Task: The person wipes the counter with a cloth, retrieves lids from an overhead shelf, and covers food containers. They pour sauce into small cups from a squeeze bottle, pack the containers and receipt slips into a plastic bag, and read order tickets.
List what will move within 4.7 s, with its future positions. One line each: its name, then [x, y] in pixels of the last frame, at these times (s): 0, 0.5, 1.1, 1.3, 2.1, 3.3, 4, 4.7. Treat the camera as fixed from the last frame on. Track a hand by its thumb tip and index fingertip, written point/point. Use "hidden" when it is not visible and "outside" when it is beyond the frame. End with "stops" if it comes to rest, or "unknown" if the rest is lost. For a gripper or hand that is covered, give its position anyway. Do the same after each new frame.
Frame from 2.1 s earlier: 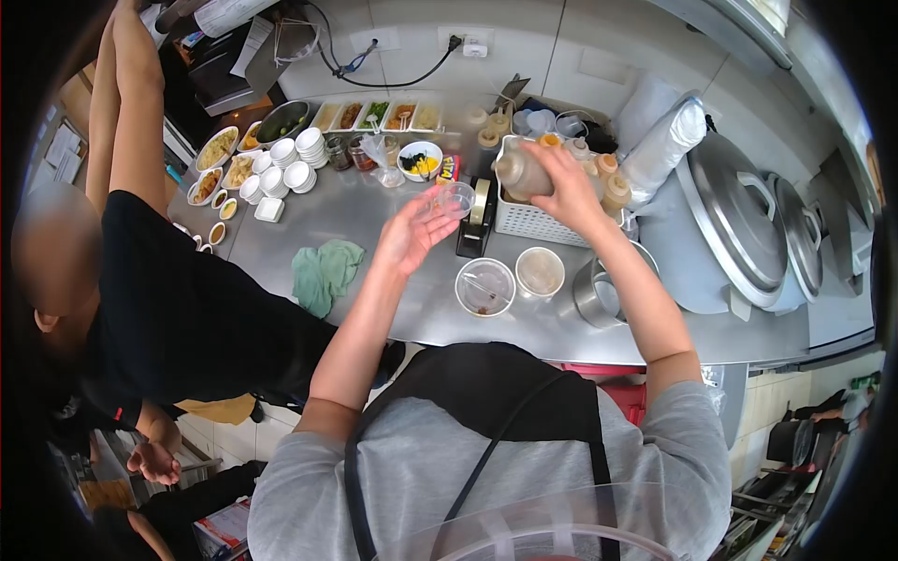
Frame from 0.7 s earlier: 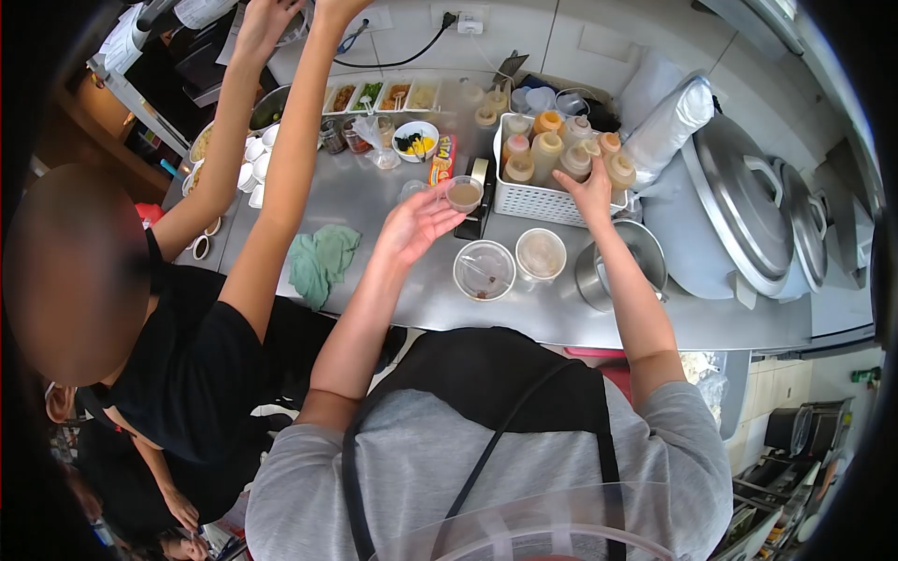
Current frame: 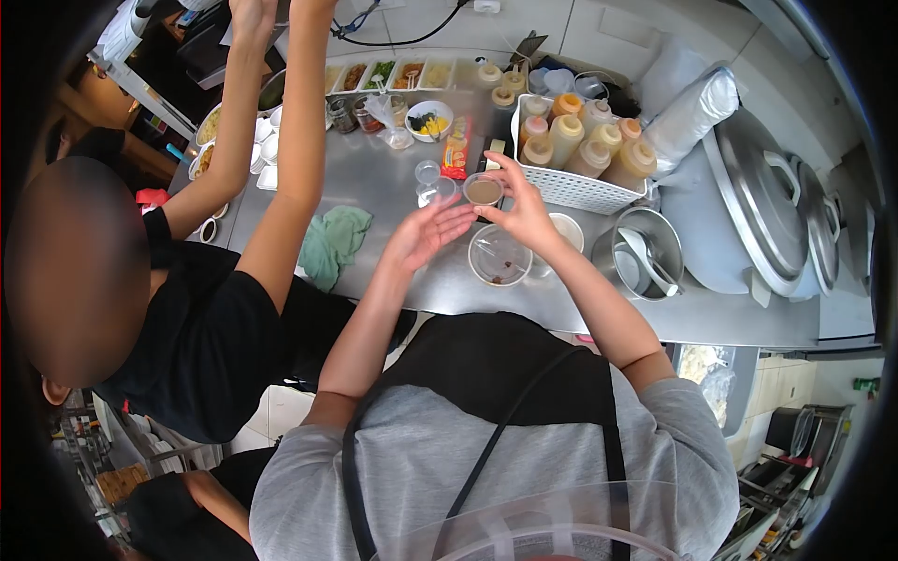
squeeze bottle of amber sauce: [630, 164] [630, 164] [630, 164] [634, 163] [602, 122] [641, 157] [632, 166] [632, 166]
small clear sauce cup (brown sauce): [483, 189] [474, 211] [435, 252] stops
small clear sauce cup (amber sauce): [428, 174] [428, 174] [428, 174] [428, 174] [508, 153] [533, 176] [529, 167] [465, 188]
left hand: [445, 200]/[460, 196] [468, 208]/[467, 199] [440, 230]/[420, 209] [447, 186]/[425, 156] [514, 169]/[505, 112] [536, 197]/[536, 131] [485, 171]/[493, 172] [460, 186]/[454, 179]
right hand: [479, 210]/[490, 154] [467, 205]/[471, 195] [586, 116]/[592, 101] [630, 146]/[632, 123] [613, 142]/[619, 83] [629, 160]/[679, 133] [550, 166]/[540, 159] [459, 177]/[460, 174]

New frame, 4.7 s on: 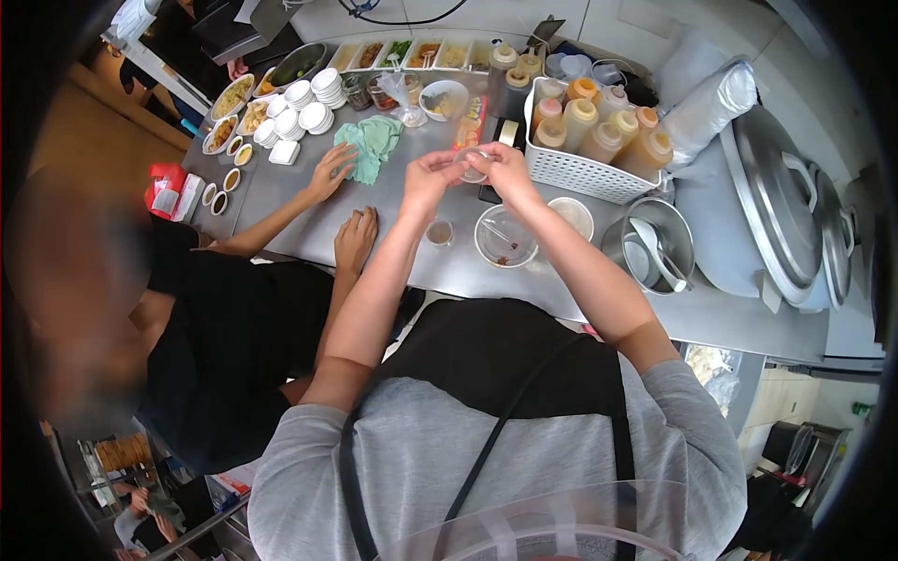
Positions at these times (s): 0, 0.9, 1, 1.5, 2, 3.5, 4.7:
small clear plastic bag: hidden [741, 82] [745, 75] [743, 61] [577, 74] [442, 168] [444, 125]
left hand: [468, 163]/[462, 156] [457, 240]/[449, 205] [459, 240]/[450, 202] [492, 165]/[484, 132] [553, 145]/[561, 122] [485, 205]/[502, 158] [321, 62]/[316, 64]
right hand: [468, 155]/[470, 152] [749, 92]/[756, 92] [756, 83]/[760, 83] [765, 36]/[765, 35] [608, 18]/[574, 13] [430, 164]/[412, 156] unknown

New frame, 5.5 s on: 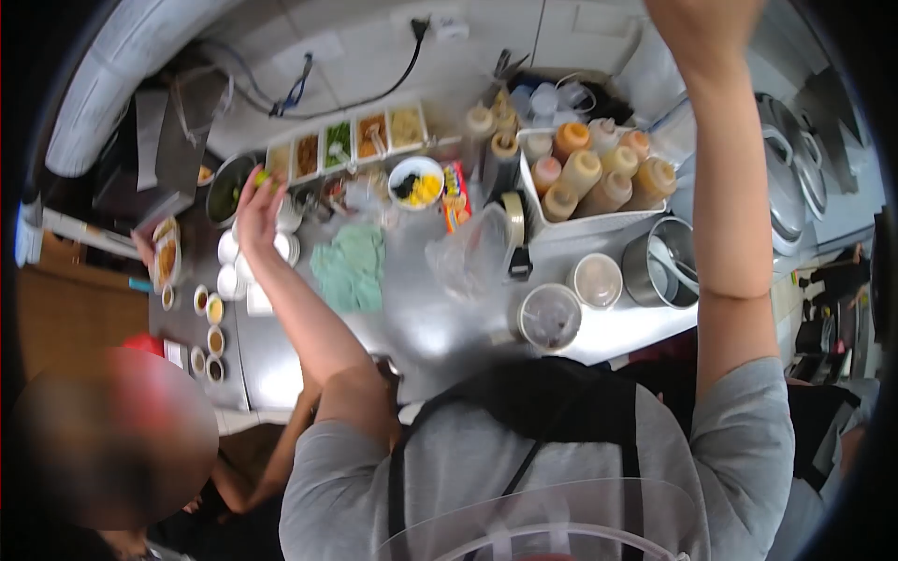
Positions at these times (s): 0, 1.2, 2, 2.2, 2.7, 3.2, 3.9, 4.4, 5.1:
small clear plastic bag: [470, 252] [428, 286] [448, 271] [453, 312] [459, 279] [421, 277] [451, 310] [452, 302] [393, 274]
green calamansi fruit: [262, 177] hidden hidden hidden [473, 315] [476, 322] [482, 336] [462, 331] [405, 291]
left hand: [266, 183]/[260, 168] [479, 280]/[454, 250] [449, 285]/[439, 272] [441, 321]/[439, 310] [469, 293]/[458, 284] [419, 278]/[413, 270] [439, 302]/[432, 285] [431, 283]/[420, 273] [380, 244]/[374, 236]

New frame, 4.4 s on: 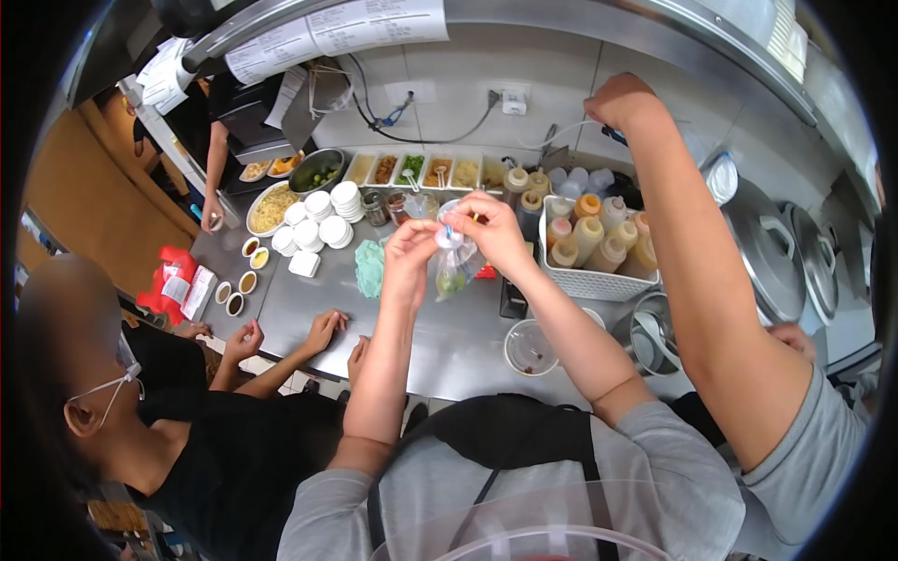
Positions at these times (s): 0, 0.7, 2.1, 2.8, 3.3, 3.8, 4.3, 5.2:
small clear plastic bag: [450, 259] [417, 253] [181, 186] hidden hidden hidden hidden hidden
green calamansi fruit: [450, 282] [423, 267] hidden hidden hidden hidden hidden hidden
wide lidded tub of dark food: [532, 348] [532, 348] [532, 348] [533, 347] [507, 344] [479, 340] [480, 339] [465, 483]
white lidded tub of pale food: [591, 321] [591, 321] [591, 321] [591, 321] [574, 335] [480, 325] [481, 321] [455, 481]
left hand: [441, 236]/[437, 228] [418, 225]/[416, 220] [192, 176]/[182, 174] [509, 340]/[515, 318] [487, 345]/[496, 329] [457, 324]/[449, 318] [477, 331]/[466, 311] [463, 493]/[444, 479]
right hand: [448, 223]/[448, 222] [483, 177]/[478, 174] [479, 289]/[477, 278] [593, 301]/[589, 296] [597, 329]/[587, 316] [503, 309]/[491, 294] [494, 323]/[488, 316] [465, 462]/[448, 455]

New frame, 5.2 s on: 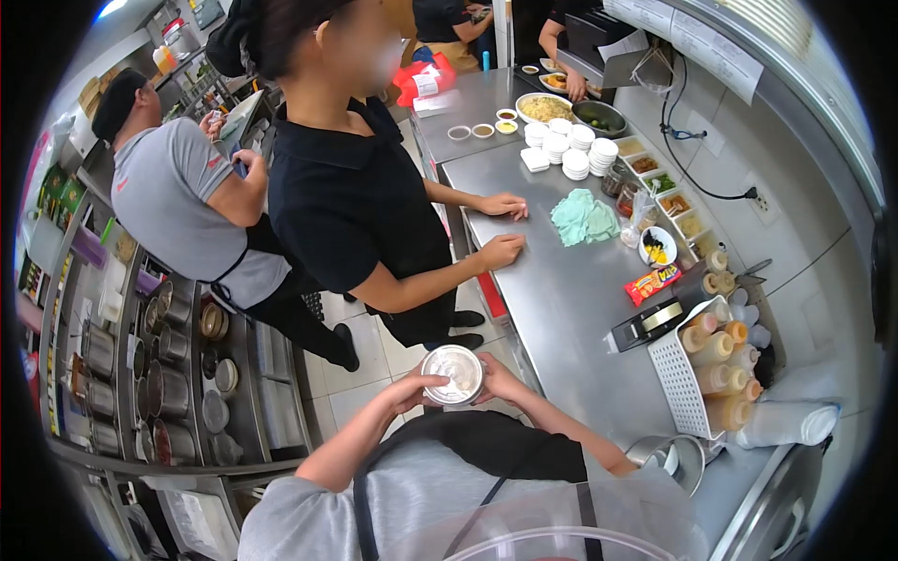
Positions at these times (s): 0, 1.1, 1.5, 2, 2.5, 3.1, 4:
wide lidded tub of dark food: [452, 386] [318, 310] [266, 218] [333, 151] [428, 110] [453, 113] [453, 113]
white lidded tub of pale food: [452, 374] [307, 301] [258, 205] [327, 135] [422, 88] [439, 77] [440, 40]
left hand: [448, 381]/[448, 364] [295, 301]/[309, 301] [247, 197]/[260, 204] [322, 116]/[332, 131] [417, 78]/[427, 85] [439, 75]/[448, 80] [427, 69]/[430, 70]
right hand: [473, 375]/[470, 359] [331, 308]/[330, 303] [270, 207]/[277, 204] [333, 143]/[346, 141] [428, 100]/[438, 105] [448, 78]/[455, 84] [449, 42]/[452, 44]

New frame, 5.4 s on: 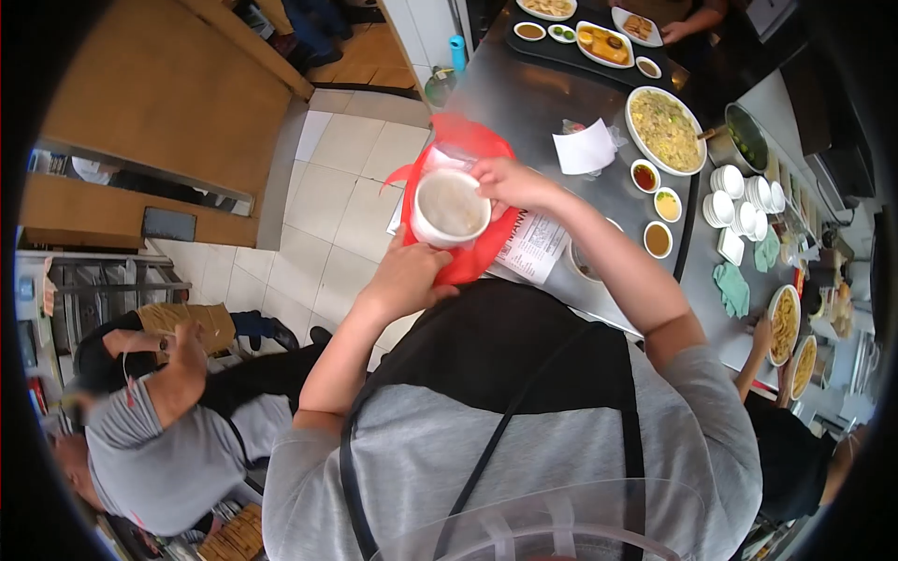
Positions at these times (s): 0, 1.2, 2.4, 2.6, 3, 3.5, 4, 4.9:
white lidded tub of pale food: [450, 208] [429, 186] [417, 191] [414, 192] hidden hidden hidden hidden
red plastic bag: [456, 203] [444, 175] [437, 186] [430, 180] [426, 202] [465, 195] [501, 189] [482, 180]
white Mann Hann takeout box: [533, 244] [533, 244] [541, 207] [563, 134] [455, 145] [513, 140] [547, 169] [480, 166]
clear plastic lidded container: [452, 157] [452, 157] [466, 154] [453, 151] hidden hidden hidden [531, 155]
left hand: [455, 300]/[444, 275] [377, 196]/[390, 184] [388, 245]/[385, 233] [380, 191]/[379, 189] [393, 150]/[392, 148] [476, 154]/[478, 159] [487, 222]/[480, 183] [366, 192]/[371, 134]
right hand: [476, 192]/[468, 184] [474, 198]/[473, 202] [540, 182]/[537, 163] [575, 101]/[576, 80] [460, 112]/[467, 110] [512, 117]/[512, 119] [545, 142]/[540, 139] [616, 225]/[614, 215]

